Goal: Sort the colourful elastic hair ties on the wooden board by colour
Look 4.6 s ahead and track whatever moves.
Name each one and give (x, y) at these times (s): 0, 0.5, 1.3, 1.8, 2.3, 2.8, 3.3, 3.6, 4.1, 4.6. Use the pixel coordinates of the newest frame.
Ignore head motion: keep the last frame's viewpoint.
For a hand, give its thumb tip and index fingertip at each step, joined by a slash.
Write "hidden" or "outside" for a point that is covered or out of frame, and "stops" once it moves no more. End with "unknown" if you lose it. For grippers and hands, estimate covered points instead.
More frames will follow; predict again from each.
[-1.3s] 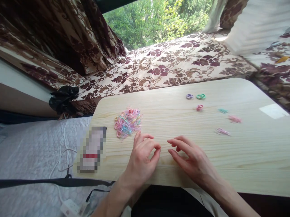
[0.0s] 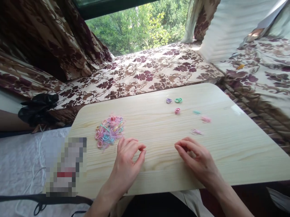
thin pale pink elastic band: (172, 145) (214, 124) (204, 129) (201, 132) hidden hidden hidden hidden hidden hidden
thin pink elastic band: hidden hidden hidden hidden hidden hidden (200, 130) (202, 132) (211, 124) (207, 123)
left hand: (142, 149)/(146, 150) (148, 151)/(152, 150) stops
right hand: (178, 145)/(175, 148) (219, 124)/(217, 126) (210, 127)/(207, 130) (206, 130)/(204, 134) (204, 135)/(201, 134) (206, 137)/(203, 139) (204, 129)/(203, 132) (206, 130)/(205, 136) (218, 122)/(216, 125) (211, 125)/(210, 127)

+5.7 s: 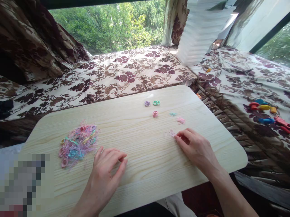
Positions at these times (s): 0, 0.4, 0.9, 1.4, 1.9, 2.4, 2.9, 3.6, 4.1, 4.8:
thin lilac elastic band: hidden hidden hidden hidden hidden hidden (83, 163) (98, 170) (114, 168) (168, 136)
left hand: (124, 160)/(126, 159) (124, 159)/(127, 157) (124, 156)/(127, 154) (116, 158)/(119, 157) (81, 171)/(85, 169) (61, 170)/(66, 168) (83, 164)/(83, 168) (94, 168)/(96, 174) (109, 170)/(112, 174) (97, 163)/(101, 161)
right hand: (176, 135)/(177, 139) (188, 126)/(181, 119) (183, 126)/(177, 120) (185, 118)/(180, 115) (174, 139)/(167, 133) (153, 143)/(150, 136) (126, 157)/(125, 154) (121, 163)/(118, 161) (118, 168)/(115, 167) (171, 139)/(170, 137)

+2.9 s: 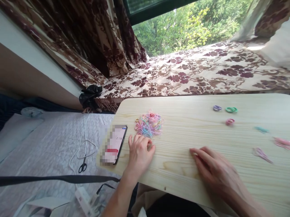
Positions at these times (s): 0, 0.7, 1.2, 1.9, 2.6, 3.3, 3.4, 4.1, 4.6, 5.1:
thin lilac elastic band: (153, 143) (169, 153) (187, 159) (261, 157) hidden hidden hidden hidden hidden hidden
thin lilac elastic band: hidden hidden hidden hidden hidden hidden (153, 138) (161, 140) (164, 143) (158, 144)
left hand: (152, 144)/(153, 147) (165, 150)/(168, 157) (182, 159)/(186, 164) (168, 147)/(170, 148) (154, 143)/(157, 144) (150, 138)/(151, 140) (154, 137)/(154, 139) (159, 140)/(162, 143) (160, 140)/(164, 141) (155, 142)/(157, 145)
right hand: (196, 155)/(191, 152) (194, 159)/(186, 155) (192, 161)/(187, 159) (269, 162)/(262, 159) (227, 160)/(222, 155) (200, 158)/(197, 156) stops

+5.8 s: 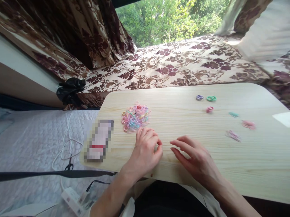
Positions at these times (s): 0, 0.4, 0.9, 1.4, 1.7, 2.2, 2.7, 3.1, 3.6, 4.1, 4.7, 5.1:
thin lilac elastic band: (162, 145) (171, 145) (209, 140) (237, 137) hidden hidden hidden hidden hidden hidden hidden hidden
thin lilac elastic band: hidden hidden hidden hidden hidden hidden (146, 132) (147, 133) (154, 135) (169, 140) (187, 138) (239, 136)
left hand: (159, 143)/(162, 147) (166, 146)/(168, 149) (153, 135)/(155, 136) (152, 135)/(154, 136) (147, 134)/(150, 135) (139, 128)/(141, 128) (143, 131)/(146, 131) (143, 131)/(144, 134) (151, 133)/(153, 136) (164, 138)/(167, 143) (163, 136)/(167, 139) (163, 135)/(167, 137)
right hand: (174, 147)/(170, 143) (178, 147)/(173, 147) (214, 143)/(210, 142) (245, 136)/(242, 136) (225, 141)/(222, 134) (177, 146)/(169, 142) (177, 147)/(169, 145) (175, 145)/(167, 144) (171, 141)/(165, 140) (175, 141)/(170, 139) (194, 140)/(189, 141) (249, 138)/(245, 137)

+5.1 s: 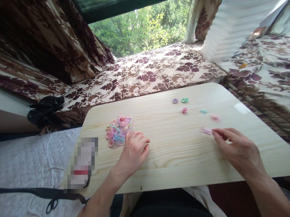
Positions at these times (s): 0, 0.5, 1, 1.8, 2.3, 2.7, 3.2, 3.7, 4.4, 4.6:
mint green elastic strip: hidden hidden hidden (117, 128) (117, 128) (116, 128) (114, 129) (136, 147) (140, 148) (146, 153)
left hand: (147, 143)/(151, 144) (136, 140)/(140, 141) (115, 145)/(117, 146) (113, 128)/(116, 125) (114, 129)/(116, 130) (113, 128)/(115, 130) (112, 131)/(114, 131) (133, 151)/(134, 147) (134, 152)/(138, 153) (140, 153)/(143, 154)
right hand: (214, 132)/(213, 131) (199, 136)/(196, 133) (161, 146)/(160, 146) (161, 146)/(159, 144) (161, 146)/(159, 144) (161, 146)/(160, 144) (161, 146)/(160, 144) (161, 146)/(159, 144) (157, 149)/(153, 148) (153, 154)/(148, 151)

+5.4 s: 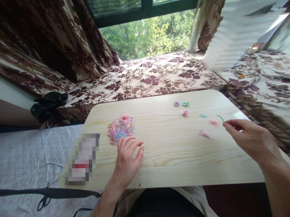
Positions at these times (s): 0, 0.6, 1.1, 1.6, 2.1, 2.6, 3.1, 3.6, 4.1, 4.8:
mint green elastic strip: (221, 118) (205, 109) (191, 104) (190, 103) (190, 103) (190, 103) (190, 103) (190, 103) (190, 103) hidden
thin translucent elastic band: hidden hidden hidden (132, 149) (136, 146) (147, 147) (160, 140) (194, 121) (193, 120) hidden
left hand: (141, 146)/(143, 146) (140, 145)/(143, 144) (133, 146)/(135, 144) (130, 148)/(132, 149) (133, 143)/(135, 149) (144, 148)/(145, 152) (146, 146)/(148, 150) (141, 146)/(144, 141) (140, 147)/(144, 141) (137, 145)/(141, 140)
right hand: (223, 124)/(225, 124) (210, 112)/(209, 113) (192, 102)/(191, 103) (169, 138)/(168, 140) (160, 146)/(158, 149) (154, 147)/(149, 145) (164, 140)/(162, 144) (199, 120)/(197, 123) (195, 119)/(193, 122) unknown

